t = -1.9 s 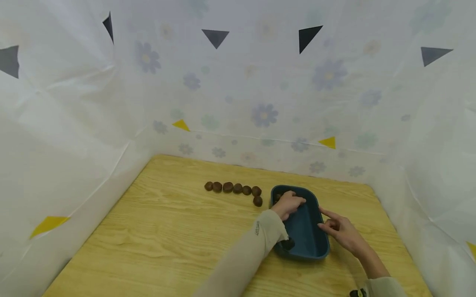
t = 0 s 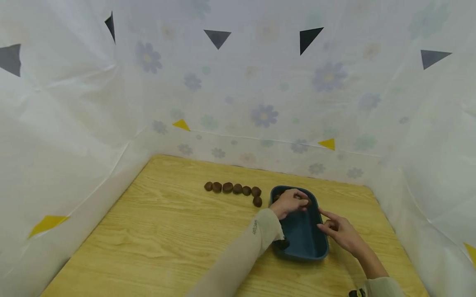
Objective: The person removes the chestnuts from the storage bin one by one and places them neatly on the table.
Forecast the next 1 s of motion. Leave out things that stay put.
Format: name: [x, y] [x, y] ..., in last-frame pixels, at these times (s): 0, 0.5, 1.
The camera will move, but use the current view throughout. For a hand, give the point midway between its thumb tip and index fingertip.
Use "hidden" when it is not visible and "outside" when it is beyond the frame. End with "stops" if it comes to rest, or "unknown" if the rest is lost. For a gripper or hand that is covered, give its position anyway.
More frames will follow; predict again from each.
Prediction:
brown chestnut: [306, 202] [287, 190] [268, 186]
left hand: [310, 200] [297, 189] [273, 184]

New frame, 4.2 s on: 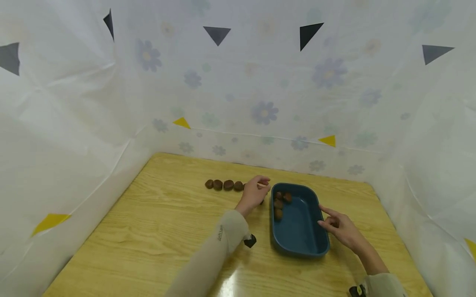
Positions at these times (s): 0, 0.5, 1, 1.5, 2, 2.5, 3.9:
brown chestnut: [288, 197] hidden hidden hidden [305, 206] [310, 213] [309, 206]
left hand: [273, 183] [296, 191] [294, 191] [302, 200] [310, 205] [313, 208] [314, 203]

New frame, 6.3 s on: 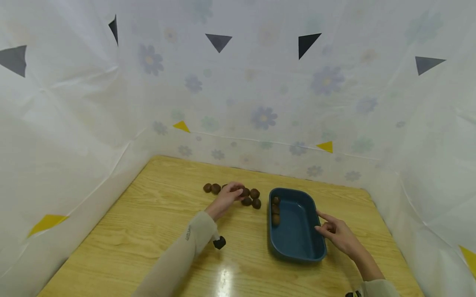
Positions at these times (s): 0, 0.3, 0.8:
brown chestnut: [244, 192] [242, 194] [236, 200]
left hand: [245, 188] [241, 190] [238, 196]

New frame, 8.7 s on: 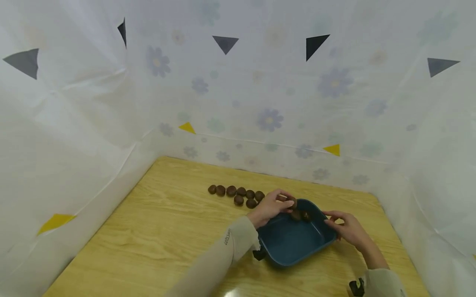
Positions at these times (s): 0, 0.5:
brown chestnut: [292, 202] [254, 196]
left hand: [295, 200] [259, 193]

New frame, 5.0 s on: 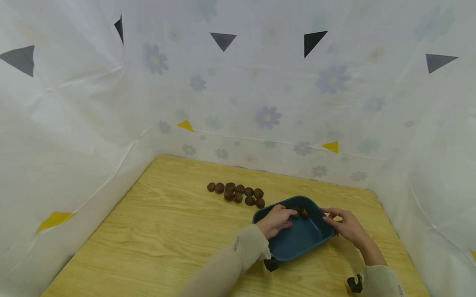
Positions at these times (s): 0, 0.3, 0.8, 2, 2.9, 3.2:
brown chestnut: [295, 212] [296, 213] [304, 216] [311, 211] [305, 199] [293, 196]
left hand: [293, 210] [300, 211] [308, 210] [314, 209] [309, 199] [297, 196]

